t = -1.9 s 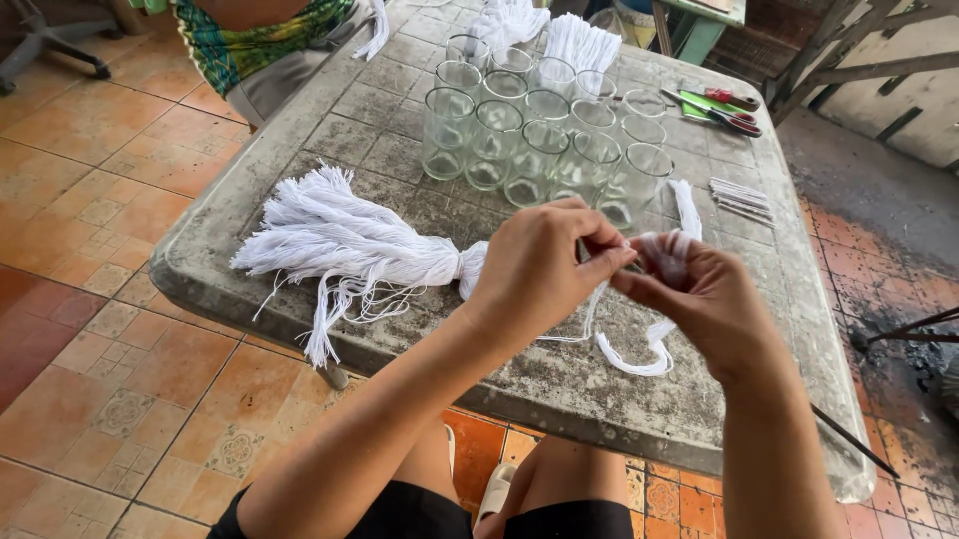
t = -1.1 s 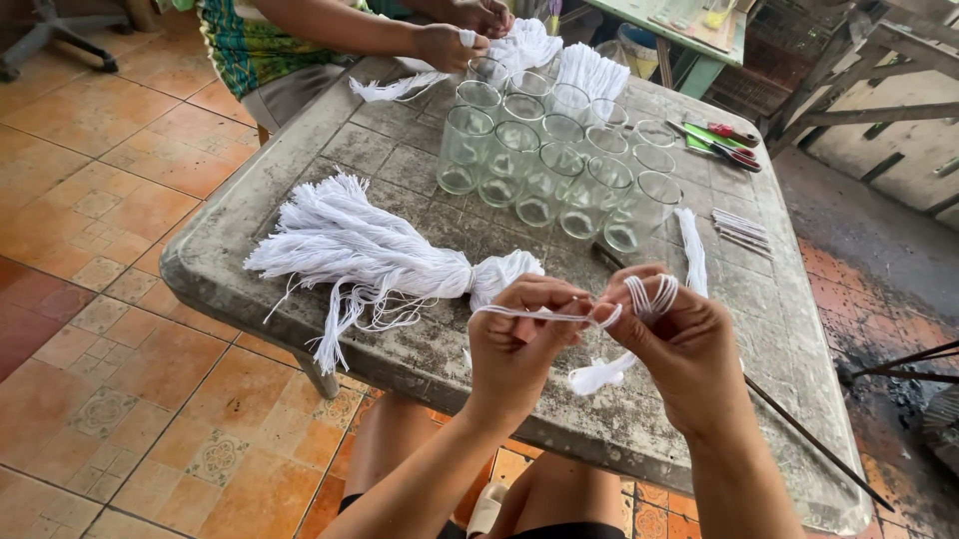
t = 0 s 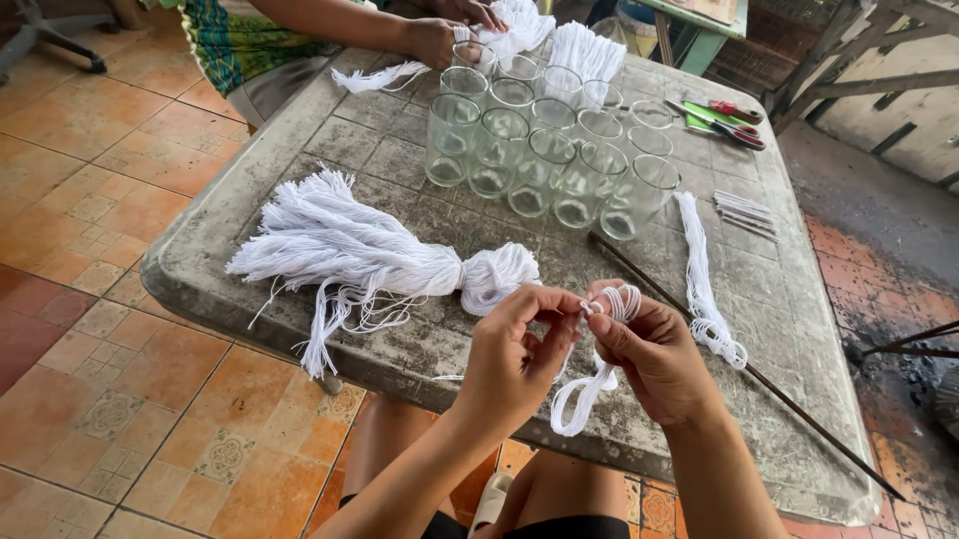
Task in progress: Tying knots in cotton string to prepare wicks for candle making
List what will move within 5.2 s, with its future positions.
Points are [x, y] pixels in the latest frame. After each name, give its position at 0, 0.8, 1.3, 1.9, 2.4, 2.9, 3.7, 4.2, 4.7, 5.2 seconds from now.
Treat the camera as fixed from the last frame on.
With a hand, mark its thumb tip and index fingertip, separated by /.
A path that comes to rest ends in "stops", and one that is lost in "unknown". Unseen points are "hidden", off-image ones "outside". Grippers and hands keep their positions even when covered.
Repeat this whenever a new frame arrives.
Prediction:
small bunch of white cotton wicks: [607, 352] [598, 359] [597, 371] [589, 379] [587, 382] [588, 383] [577, 392] [567, 396] [564, 398] [574, 404]
single white cotton string: [577, 329] [568, 353] [566, 347] [554, 341] [557, 346] [564, 337] [539, 364] [550, 329] [546, 389] [553, 336]
left hand: [575, 319]/[576, 315] [573, 318]/[568, 328] [573, 320]/[562, 324] [539, 305]/[539, 311] [552, 310]/[552, 315] [550, 308]/[547, 312] [557, 313]/[553, 319] [557, 313]/[550, 319] [544, 311]/[540, 316] [545, 318]/[542, 324]
right hand: [586, 317]/[592, 318] [586, 333]/[582, 326] [576, 329]/[580, 328] [577, 334]/[560, 336] [564, 337]/[566, 334] [570, 338]/[580, 349] [561, 354]/[555, 337] [559, 345]/[548, 342] [563, 342]/[541, 344] [557, 343]/[553, 353]

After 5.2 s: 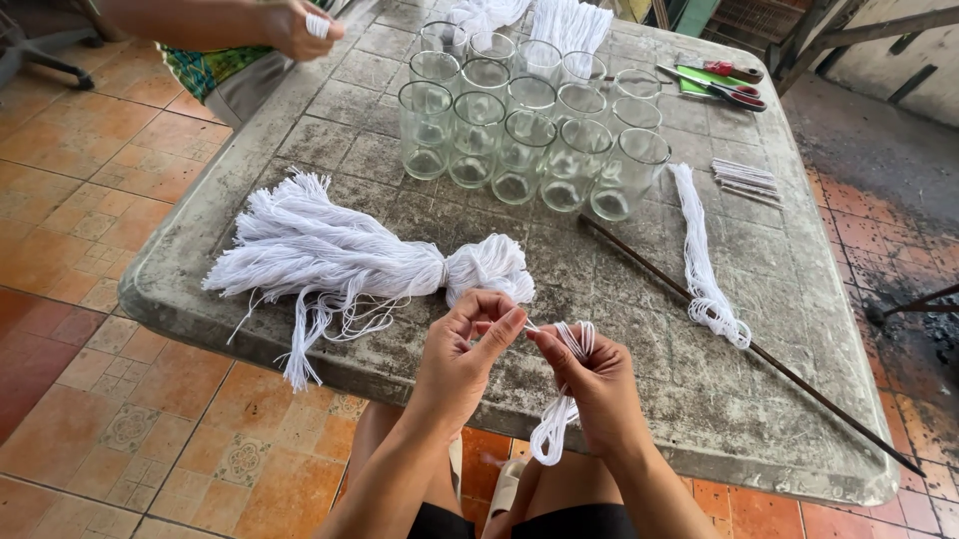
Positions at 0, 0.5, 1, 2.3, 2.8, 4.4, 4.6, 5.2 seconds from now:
small bunch of white cotton wicks: [560, 401] [584, 396] [557, 398] [630, 335] [622, 333] [609, 340] [609, 340] [619, 357]
single white cotton string: [532, 332] [545, 355] [542, 345] hidden hidden hidden hidden hidden
left hand: [519, 317]/[518, 322] [547, 335]/[546, 335] [524, 339]/[519, 332] [490, 278]/[489, 275] [499, 293]/[504, 281] [496, 298]/[495, 293] [488, 295]/[487, 290] [513, 329]/[505, 275]
right hand: [539, 339]/[536, 350] [568, 341]/[549, 325] [563, 344]/[563, 353] [529, 295]/[530, 284] [528, 288]/[531, 294] [515, 296]/[520, 298] [514, 287]/[519, 288] [647, 271]/[657, 272]

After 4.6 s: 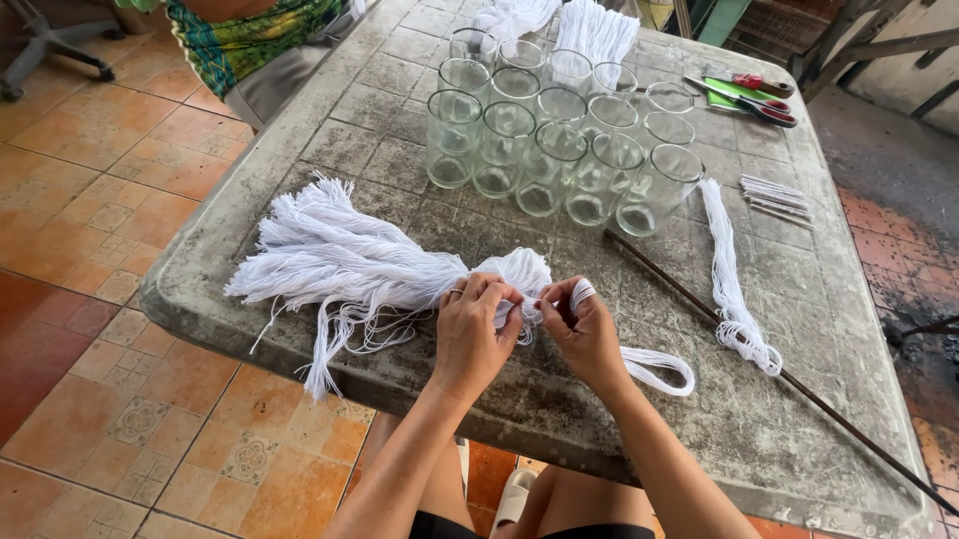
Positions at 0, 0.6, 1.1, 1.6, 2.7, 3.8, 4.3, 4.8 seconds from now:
small bunch of white cotton wicks: [641, 362] [651, 380] [749, 413] [748, 431] [745, 432] [746, 429] [762, 416] [779, 337]
single white cotton string: hidden [612, 299] [650, 384] [620, 360] [626, 367] [628, 365] [621, 334] [698, 302]
left hand: [517, 311]/[517, 305] [541, 345]/[533, 289] [650, 344]/[661, 271] [469, 352]/[479, 331] [455, 366]/[448, 368] [459, 375]/[453, 371] [465, 339]/[459, 315] [707, 315]/[694, 285]
right hand: [543, 302]/[549, 304] [684, 292]/[695, 294] [736, 388]/[747, 375] [813, 355]/[825, 351] [805, 356]/[824, 353] [812, 361]/[825, 362] [778, 321]/[800, 318] [700, 296]/[739, 297]

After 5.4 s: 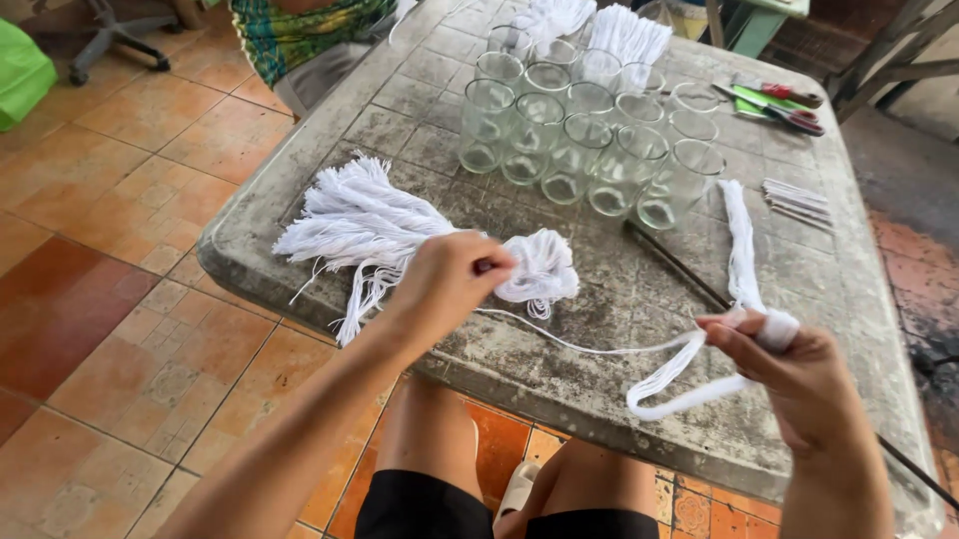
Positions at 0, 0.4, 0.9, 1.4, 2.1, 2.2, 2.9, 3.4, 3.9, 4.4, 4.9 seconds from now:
small bunch of white cotton wicks: [712, 389] [752, 415] [675, 367] [679, 366] [652, 365] [649, 363] [653, 364] [657, 366] [641, 359] [631, 367] [621, 361]
single white cotton string: [592, 350] [630, 330] [604, 362] [542, 367] [595, 340] [603, 344] [589, 354] [593, 344] [579, 366] [566, 359] [558, 350]
left hand: [515, 279]/[518, 273] [476, 333]/[471, 307] [633, 338]/[619, 329] [612, 367]/[609, 356] [607, 366]/[603, 367] [612, 354]/[606, 343] [581, 341]/[589, 334] [593, 348]/[585, 350] [585, 341]/[581, 350] [557, 326]/[542, 317] [557, 326]/[544, 319]
right hand: [720, 343]/[717, 345] [799, 358]/[805, 366] [621, 346]/[624, 346] [620, 371]/[616, 366] [621, 332]/[620, 333] [619, 334]/[619, 336] [616, 347]/[631, 342] [608, 356]/[626, 348] [602, 351]/[581, 340] [582, 361]/[576, 367] [575, 367]/[563, 368]

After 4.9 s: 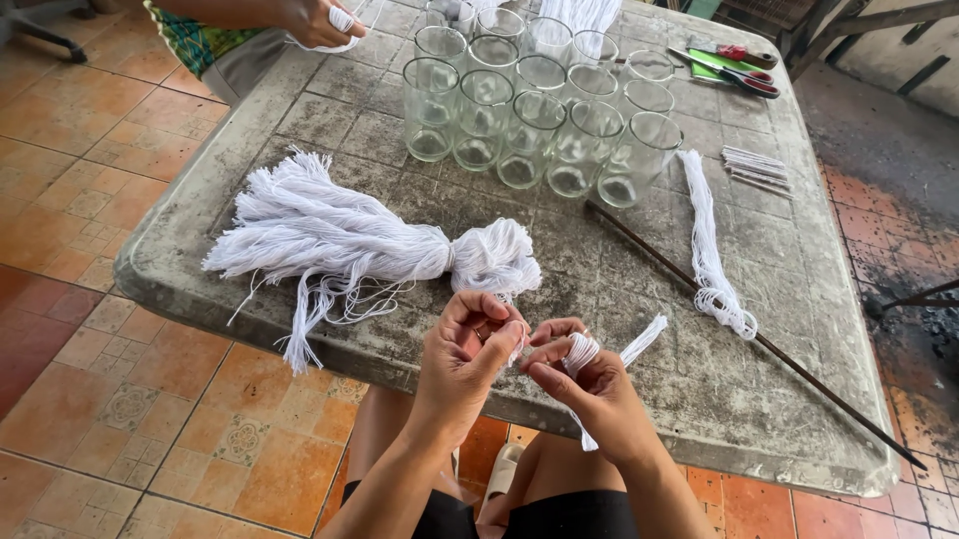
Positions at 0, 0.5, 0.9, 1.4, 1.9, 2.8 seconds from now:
single white cotton string: [518, 352] [517, 367] [516, 358] [523, 369] [533, 355] [545, 350]
left hand: [515, 327]/[501, 320] [512, 326]/[496, 322] [515, 326]/[498, 324] [516, 329]/[501, 327] [522, 334]/[503, 337] [527, 373]/[525, 379]
right hand: [537, 367]/[525, 368] [526, 368]/[522, 367] [539, 374]/[524, 371] [539, 363]/[527, 364] [541, 366]/[528, 362] [556, 357]/[537, 355]

